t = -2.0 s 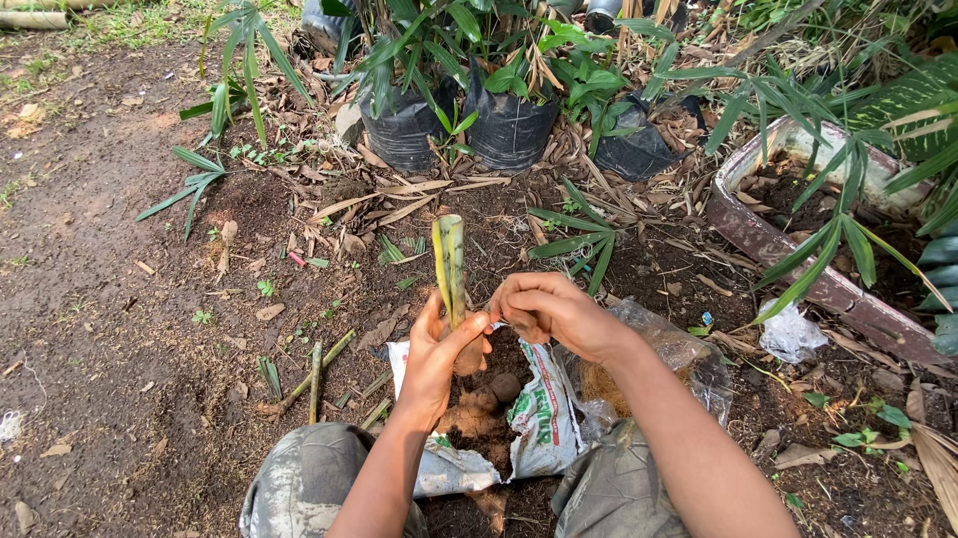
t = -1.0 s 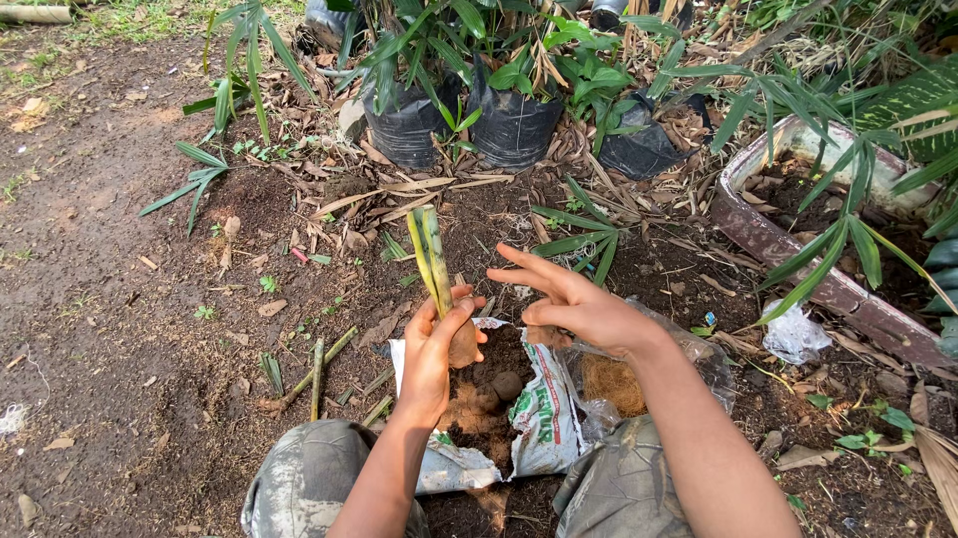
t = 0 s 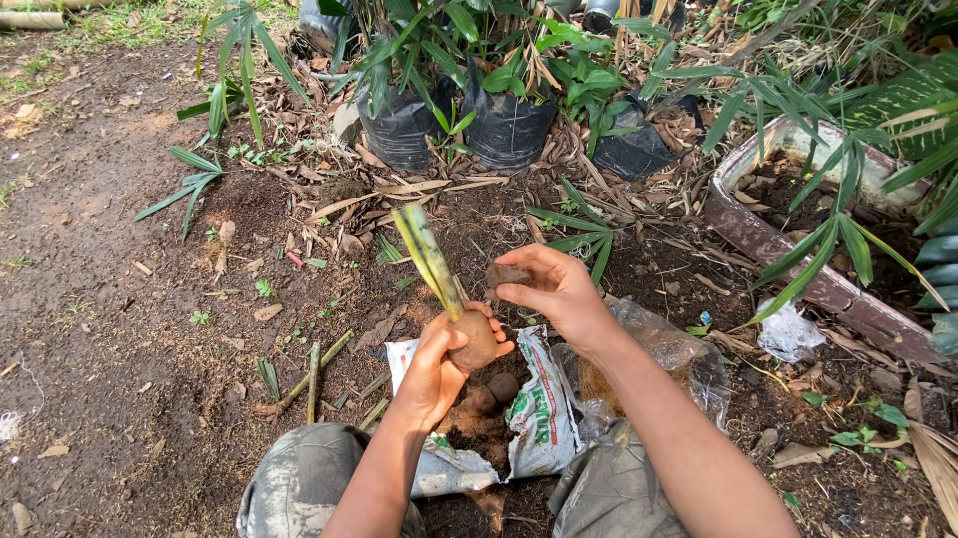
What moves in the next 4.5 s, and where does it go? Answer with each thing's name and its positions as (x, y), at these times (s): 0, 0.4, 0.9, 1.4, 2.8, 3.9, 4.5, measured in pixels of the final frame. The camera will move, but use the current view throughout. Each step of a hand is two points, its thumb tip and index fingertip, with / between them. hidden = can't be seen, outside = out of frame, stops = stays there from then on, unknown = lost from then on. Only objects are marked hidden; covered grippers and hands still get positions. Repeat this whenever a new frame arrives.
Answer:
snake plant cutting with soil ball: (451, 299) (445, 302) (455, 298) (473, 296) (453, 287) (446, 281) (440, 280)
small lump of brown soil: (507, 276) (528, 251) (510, 268) (517, 255) (504, 295) (488, 317) (480, 316)
left hand: (464, 332)/(483, 307) (461, 335)/(479, 310) (465, 335)/(488, 304) (478, 337)/(493, 298) (451, 311)/(475, 290) (448, 322)/(459, 273) (467, 326)/(457, 277)
right hand: (502, 294)/(498, 264) (522, 266)/(523, 239) (508, 280)/(504, 256) (515, 269)/(516, 248) (509, 312)/(485, 278) (493, 322)/(482, 309) (482, 330)/(477, 312)

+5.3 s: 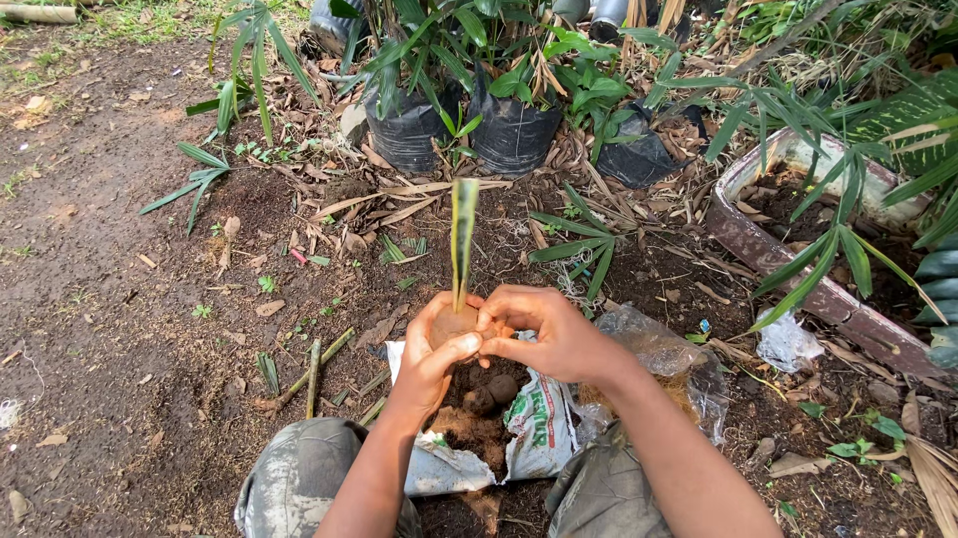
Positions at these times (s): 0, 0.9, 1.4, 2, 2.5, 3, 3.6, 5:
snake plant cutting with soil ball: (460, 284) (454, 285) (435, 285) (451, 278) (475, 289) (491, 300) (454, 290) (458, 293)
small lump of brown soil: hidden (536, 303) (513, 280) (507, 284) (503, 261) (511, 259) (519, 256) (467, 319)
left hand: (473, 338)/(478, 303) (451, 330)/(478, 299) (425, 303)/(458, 297) (478, 310)/(476, 290) (486, 322)/(491, 303) (520, 364)/(494, 318) (487, 339)/(473, 311) (480, 335)/(469, 291)
right hand: (487, 349)/(485, 338) (542, 305)/(543, 292) (530, 289)/(518, 266) (516, 298)/(510, 273) (498, 274)/(514, 252) (507, 280)/(506, 262) (523, 258)/(518, 244) (486, 319)/(477, 306)

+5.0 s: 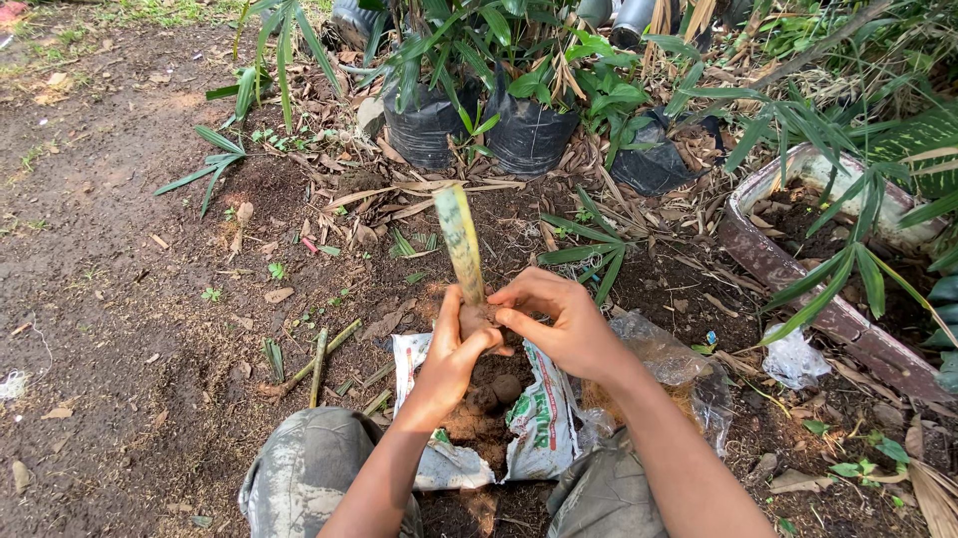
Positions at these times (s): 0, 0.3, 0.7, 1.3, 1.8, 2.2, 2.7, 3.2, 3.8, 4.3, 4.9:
snake plant cutting with soil ball: (473, 287) (482, 285) (482, 288) (475, 284) (466, 282) (474, 284) (476, 289) (486, 297) (476, 289) (498, 304) (511, 281)
left hand: (492, 330)/(482, 286) (475, 315)/(474, 285) (487, 309)/(492, 289) (470, 308)/(493, 280) (457, 308)/(479, 274) (458, 318)/(467, 275) (483, 334)/(481, 285) (488, 350)/(487, 287) (490, 325)/(490, 282) (500, 326)/(491, 283) (522, 321)/(513, 280)
right hand: (501, 313)/(492, 300) (508, 319)/(494, 304) (499, 322)/(504, 313) (501, 318)/(505, 302) (470, 356)/(474, 291) (467, 382)/(471, 299) (460, 375)/(470, 311) (469, 374)/(471, 310) (467, 385)/(486, 279) (543, 296)/(480, 287) (546, 268)/(515, 263)

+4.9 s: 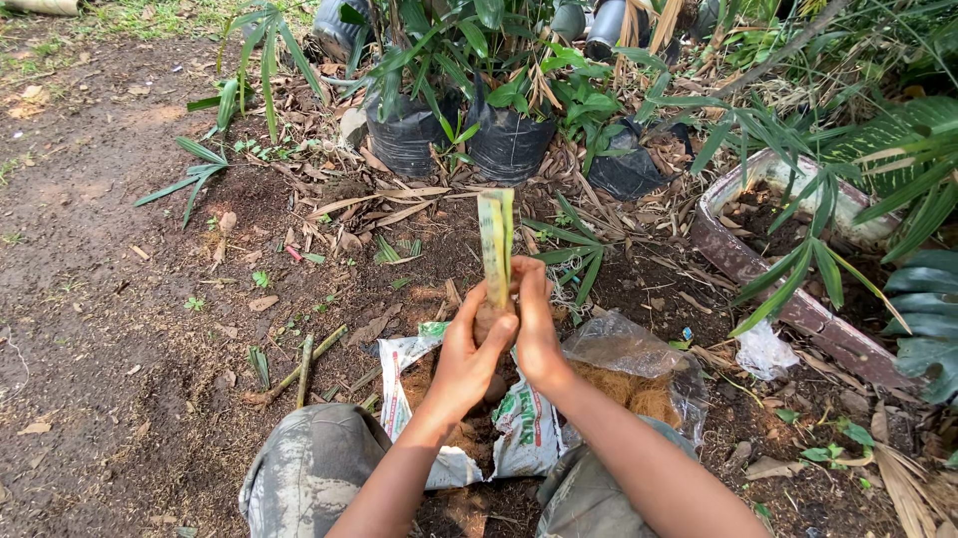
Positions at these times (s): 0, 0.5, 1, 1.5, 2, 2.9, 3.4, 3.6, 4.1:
snake plant cutting with soil ball: (498, 284) (488, 281) (499, 282) (492, 274) (486, 275) (488, 281) (494, 292) (513, 294) (524, 310)
left hand: (511, 322)/(501, 283) (487, 319)/(492, 296) (488, 327)/(496, 295) (466, 312)/(474, 273) (459, 311)/(473, 271) (452, 301)/(486, 279) (480, 309)/(495, 285) (499, 310)/(521, 311) (484, 296)/(484, 266)
right hand: (532, 271)/(502, 266) (478, 362)/(470, 296) (479, 364)/(478, 296) (472, 356)/(475, 293) (462, 360)/(469, 278) (469, 368)/(477, 296) (523, 295)/(527, 258) (548, 274)/(528, 254) (557, 288)/(498, 311)

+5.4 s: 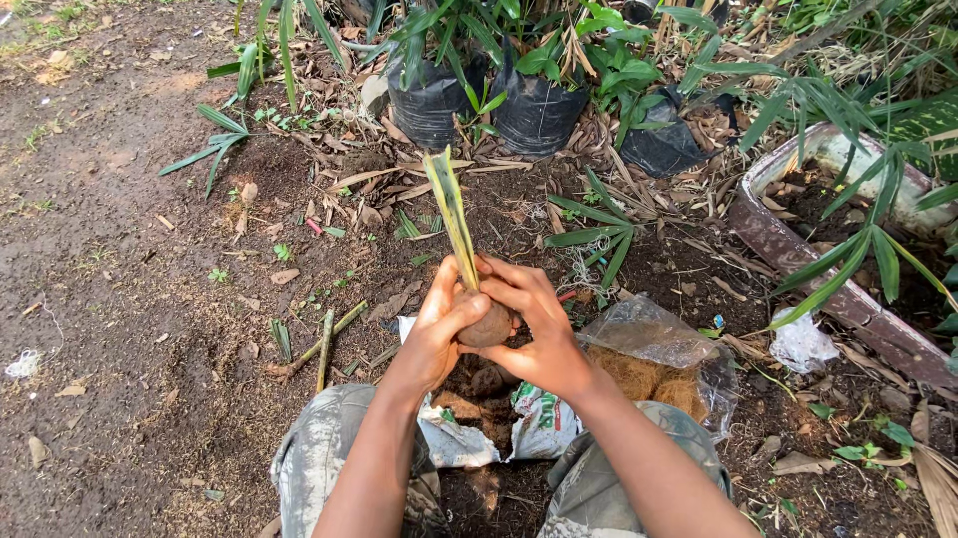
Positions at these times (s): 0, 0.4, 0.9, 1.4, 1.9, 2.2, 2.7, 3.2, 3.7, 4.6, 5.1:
snake plant cutting with soil ball: (469, 269) (476, 276) (477, 274) (474, 273) (494, 268) (490, 262) (493, 261) (490, 259) (482, 258) (495, 283) (515, 291)
left hand: (483, 295)/(485, 263) (481, 316)/(498, 266) (475, 315)/(495, 262) (485, 309)/(496, 262) (500, 311)/(483, 246) (500, 300)/(511, 283) (504, 334)/(491, 260) (495, 321)/(491, 265) (485, 303)/(498, 269) (507, 321)/(519, 293) (478, 284)/(485, 277)
right hand: (467, 348)/(483, 284) (469, 352)/(487, 277) (467, 354)/(488, 275) (466, 355)/(487, 277) (475, 346)/(481, 288) (488, 350)/(529, 247) (520, 330)/(506, 250) (502, 312)/(527, 238) (473, 360)/(498, 267) (556, 270)/(559, 219) (539, 276)/(497, 302)

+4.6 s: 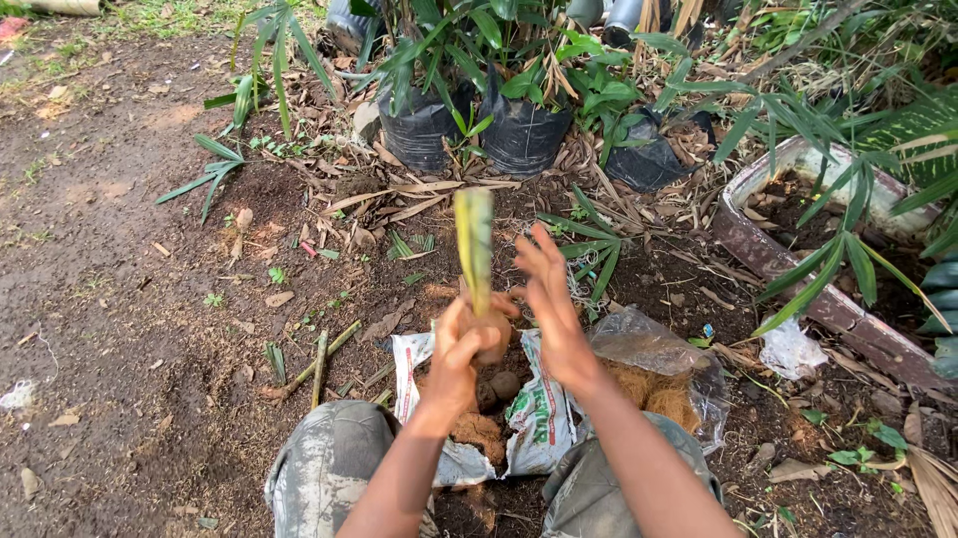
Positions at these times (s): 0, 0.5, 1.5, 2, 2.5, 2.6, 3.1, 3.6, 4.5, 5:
snake plant cutting with soil ball: (479, 293) (501, 299) (501, 307) (472, 298) (479, 301) (481, 302) (484, 308) (491, 301) (495, 293) (494, 293)
left hand: (491, 329)/(503, 302) (463, 294)/(470, 287) (463, 290)/(465, 264) (454, 293)/(482, 316) (463, 306)/(486, 302) (467, 308)/(489, 303) (478, 318)/(493, 326) (479, 305)/(501, 324) (510, 310)/(510, 297) (495, 300)/(500, 300)
right hand: (535, 277)/(539, 228) (524, 284)/(485, 311) (522, 293)/(479, 315) (490, 306)/(504, 264) (513, 320)/(492, 314) (501, 324)/(490, 318) (510, 343)/(489, 334) (493, 356)/(475, 342) (529, 286)/(498, 276) (526, 292)/(488, 290)

